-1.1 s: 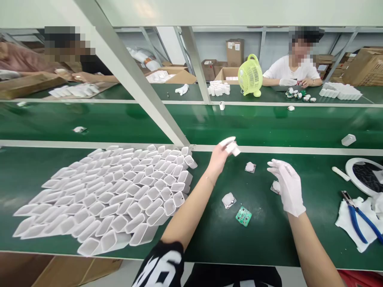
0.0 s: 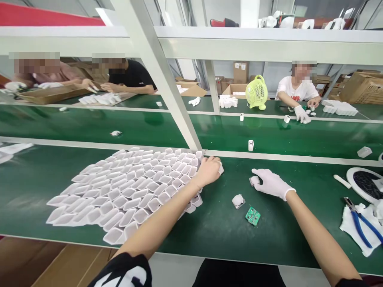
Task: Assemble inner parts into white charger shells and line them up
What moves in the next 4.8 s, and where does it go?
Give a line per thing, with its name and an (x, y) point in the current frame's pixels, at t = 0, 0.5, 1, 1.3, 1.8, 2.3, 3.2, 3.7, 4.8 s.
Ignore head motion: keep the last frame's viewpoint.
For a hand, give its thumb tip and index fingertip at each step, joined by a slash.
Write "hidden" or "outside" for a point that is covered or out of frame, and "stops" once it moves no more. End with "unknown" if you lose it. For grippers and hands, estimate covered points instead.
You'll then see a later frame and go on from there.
white charger shell: (220, 168) (230, 169) (243, 182) (244, 185) (246, 186) (255, 187) (257, 188) (261, 186) (254, 165)
white-capped inner charger part: (254, 181) (263, 173) (256, 183) (252, 188) (249, 189) (256, 188) (254, 190) (257, 189) (252, 165)
left hand: (215, 171)/(219, 170) (236, 176)/(226, 170) (235, 187)/(241, 181) (234, 189)/(244, 182) (238, 194)/(248, 183) (258, 202)/(259, 182) (259, 200)/(258, 182) (260, 200)/(259, 182) (258, 173)/(253, 159)
right hand: (257, 183)/(252, 173) (263, 174)/(264, 169) (256, 186)/(258, 177) (251, 190)/(253, 193) (247, 195)/(250, 193) (255, 188)/(250, 180) (270, 179)/(256, 171) (261, 189)/(260, 171) (278, 173)/(270, 163)

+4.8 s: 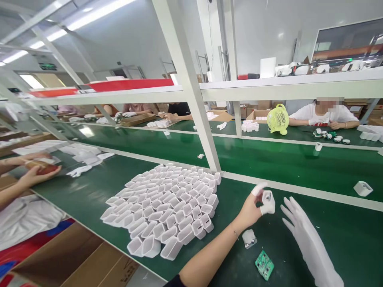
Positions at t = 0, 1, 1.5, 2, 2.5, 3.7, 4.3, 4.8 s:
white charger shell: (267, 199) (265, 167) (297, 179) stops
white charger shell: (207, 222) (207, 222) (208, 224) (209, 225) (246, 207) (253, 207) stops
inner part with green circuit board: (264, 265) (264, 265) (264, 265) (267, 261) (269, 256) (273, 239) (281, 225) (277, 226)
left hand: (274, 208)/(270, 189) (265, 170)/(265, 162) (239, 205)/(241, 198) (201, 235)/(202, 235) (245, 208)/(246, 207) (256, 215)/(253, 204) (255, 215)/(252, 201) (254, 217)/(255, 203)

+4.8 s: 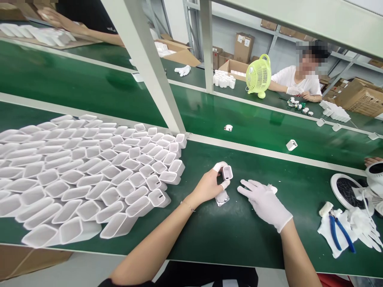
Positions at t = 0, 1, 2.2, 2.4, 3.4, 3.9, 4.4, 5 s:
white charger shell: (227, 173) (233, 190) (241, 196) (239, 197) (219, 166) (214, 149) (216, 162) (229, 166)
inner part with green circuit board: (250, 188) (244, 193) (245, 196) (242, 197) (220, 164) (215, 145) (217, 158) (231, 165)
left hand: (226, 181)/(227, 168) (232, 196)/(240, 182) (237, 202)/(245, 187) (236, 201)/(246, 186) (224, 171)/(214, 153) (221, 151)/(205, 130) (222, 159)/(213, 144) (234, 171)/(233, 160)
right hand: (254, 198)/(238, 189) (242, 200)/(244, 190) (243, 188)/(235, 180) (240, 194)/(235, 179) (257, 178)/(259, 167) (253, 181)/(251, 170) unknown

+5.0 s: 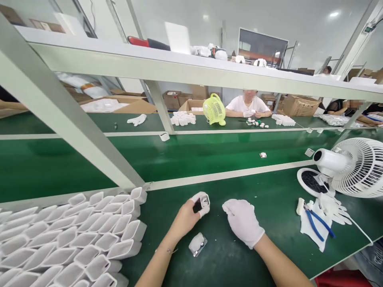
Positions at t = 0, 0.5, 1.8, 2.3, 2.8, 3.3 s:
white charger shell: (203, 203) (193, 194) (212, 208) (212, 208) (212, 207) (214, 213)
inner part with green circuit board: (205, 201) (192, 193) (212, 206) (212, 206) (212, 205) (215, 212)
left hand: (209, 207)/(207, 195) (197, 199)/(185, 184) unknown
right hand: (233, 210)/(226, 212) (231, 205)/(228, 208) (228, 207)/(224, 206) (228, 207)/(224, 206) (227, 209)/(223, 208) (224, 215)/(212, 205)

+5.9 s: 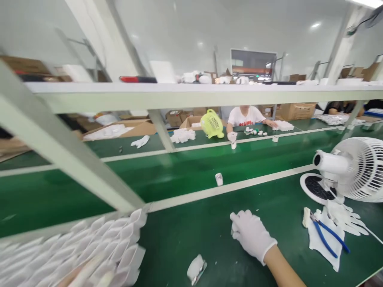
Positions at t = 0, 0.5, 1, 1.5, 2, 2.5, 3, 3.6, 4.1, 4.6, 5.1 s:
white charger shell: hidden (120, 284) (187, 239) (212, 198) (218, 205) (215, 201) (212, 201) (211, 205) (213, 206) (213, 205) (217, 208)
white-capped inner charger part: hidden (229, 227) (230, 228) (229, 219) (228, 213) (226, 213) (217, 205) (212, 204) (213, 205) (208, 202) (215, 203)
right hand: (240, 231)/(233, 219) (228, 229)/(228, 213) (230, 232)/(227, 218) (231, 221)/(231, 209) (226, 218)/(231, 210) (224, 218)/(223, 211) (217, 208)/(220, 197) (217, 207)/(216, 200) (214, 210)/(215, 204) (214, 209)/(211, 203) (209, 206)/(211, 204)

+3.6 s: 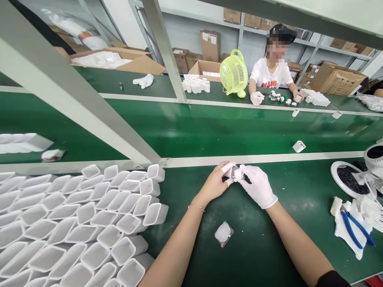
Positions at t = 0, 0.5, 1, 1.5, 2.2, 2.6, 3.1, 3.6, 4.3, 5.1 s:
white charger shell: (231, 171) (233, 173) (235, 173) (240, 177) (241, 177) (241, 177) (240, 177) (242, 176) (239, 174) (256, 174)
left hand: (232, 178)/(236, 164) (231, 180)/(238, 166) (236, 181)/(238, 164) (241, 184)/(244, 169) (241, 185)/(246, 170) (239, 185)/(247, 169) (237, 184)/(245, 169) (236, 183)/(244, 168) (236, 180)/(242, 166) (233, 174)/(232, 160)
right hand: (240, 177)/(239, 169) (237, 178)/(237, 172) (240, 179)/(237, 172) (237, 176)/(235, 173) (239, 177)/(236, 166) (241, 176)/(240, 163) (239, 178)/(236, 166) (240, 175)/(238, 167) (241, 172)/(238, 163) (258, 165)/(251, 167)

